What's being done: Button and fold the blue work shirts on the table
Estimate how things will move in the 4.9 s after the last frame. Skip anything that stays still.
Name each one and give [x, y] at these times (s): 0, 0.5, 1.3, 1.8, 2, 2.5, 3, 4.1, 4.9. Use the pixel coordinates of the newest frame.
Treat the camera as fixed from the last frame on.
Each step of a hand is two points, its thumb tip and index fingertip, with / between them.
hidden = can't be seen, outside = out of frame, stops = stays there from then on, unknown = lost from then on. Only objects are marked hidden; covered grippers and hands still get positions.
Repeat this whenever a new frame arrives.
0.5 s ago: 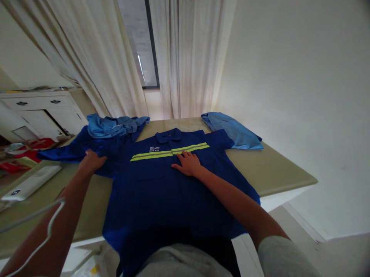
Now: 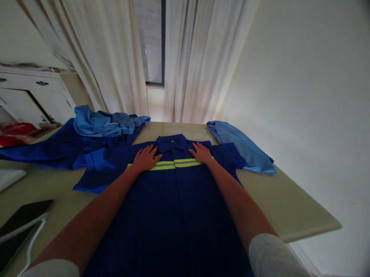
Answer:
dark blue work shirt with yellow stripe: [175, 196] [177, 181] [177, 181] [177, 182] [177, 179] [177, 180] stops
left hand: [160, 154]/[157, 147] [162, 138]/[158, 136] [153, 137]/[153, 135] [151, 137]/[153, 135] [149, 133]/[151, 133] [143, 129]/[148, 138] [173, 145]/[171, 144] [182, 153]/[185, 145] [181, 154]/[183, 148]
right hand: [190, 148]/[193, 143] [192, 137]/[196, 137] [203, 140]/[201, 137] [206, 138]/[206, 138] [210, 136]/[208, 136] [217, 134]/[212, 140] [218, 133]/[212, 139] [220, 133]/[210, 139] [176, 141]/[179, 138]

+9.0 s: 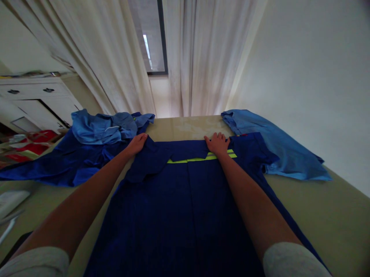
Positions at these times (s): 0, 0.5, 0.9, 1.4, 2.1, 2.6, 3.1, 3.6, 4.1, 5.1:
left hand: [148, 135]/[147, 142] [166, 163]/[162, 158] [159, 166]/[159, 168] [162, 157]/[159, 144] [162, 171]/[168, 164] [163, 156]/[158, 144] [161, 172]/[158, 155] [171, 158]/[165, 146] stops
right hand: [206, 136]/[215, 134] [206, 136]/[215, 134] [206, 136]/[215, 134] [206, 137]/[215, 134] [207, 137]/[215, 134] [207, 137]/[215, 134] [208, 137]/[214, 134] [236, 135]/[245, 131] [263, 145]/[262, 145] [270, 147]/[266, 144]

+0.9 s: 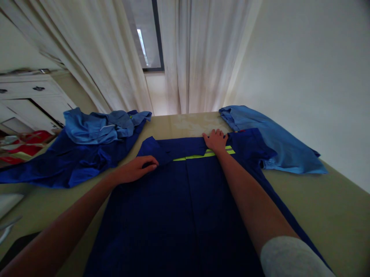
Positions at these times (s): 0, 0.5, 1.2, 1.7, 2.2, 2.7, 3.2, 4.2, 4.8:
dark blue work shirt with yellow stripe: [187, 194] [187, 193] [188, 194] [187, 193] [187, 196] [190, 195] [190, 193] [188, 191] [189, 186]
left hand: [157, 165]/[157, 167] [160, 156]/[157, 142] [160, 169]/[166, 162] [161, 154]/[156, 142] [159, 171]/[156, 154] [169, 156]/[163, 144] [168, 157]/[162, 145] [169, 155]/[164, 144] [232, 146]/[233, 139]
right hand: [204, 134]/[213, 131] [205, 134]/[213, 131] [205, 134]/[213, 131] [205, 134]/[213, 131] [206, 134]/[212, 131] [234, 132]/[243, 127] [261, 141]/[259, 141] [267, 142]/[264, 140] [268, 141]/[266, 139]

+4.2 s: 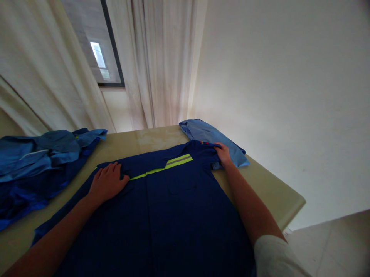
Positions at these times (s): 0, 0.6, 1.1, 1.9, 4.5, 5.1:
dark blue work shirt with yellow stripe: [150, 209] [152, 203] [140, 203] [165, 206] [147, 270] [152, 270]
left hand: [127, 174]/[122, 163] [190, 154]/[190, 148] [187, 155]/[190, 150] [173, 153]/[174, 149] outside unknown
right hand: [214, 147]/[213, 145] [213, 146]/[213, 145] [197, 150]/[189, 137] [187, 167]/[174, 165] [270, 274]/[260, 265] outside

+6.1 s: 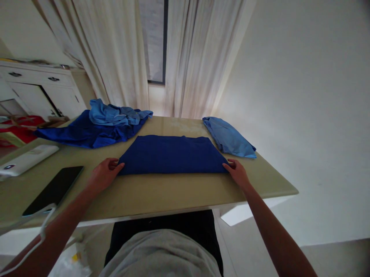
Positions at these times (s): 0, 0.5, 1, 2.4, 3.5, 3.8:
dark blue work shirt with yellow stripe: [173, 155] [171, 178] [170, 176] [226, 149] [221, 121] [221, 121]
left hand: [125, 164]/[119, 163] [105, 185]/[103, 184] [132, 147]/[129, 144] [200, 148]/[197, 150] [122, 128]/[119, 131] [125, 123]/[120, 129]
right hand: [224, 163]/[227, 161] [235, 182]/[233, 180] [214, 150]/[215, 148] [260, 150]/[258, 148] [193, 143]/[190, 140] [193, 142]/[190, 141]

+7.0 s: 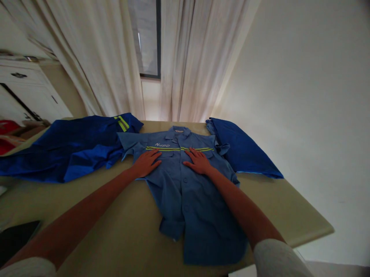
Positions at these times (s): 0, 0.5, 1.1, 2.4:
light blue work shirt with thin stripe: [191, 178] [187, 177] [185, 178] [195, 190]
left hand: [162, 161]/[163, 155] [156, 192]/[157, 191] [159, 215]/[152, 206] [165, 142]/[157, 134]
right hand: [182, 163]/[185, 152] [182, 157]/[184, 148] [183, 156]/[187, 148] [258, 167]/[248, 164]

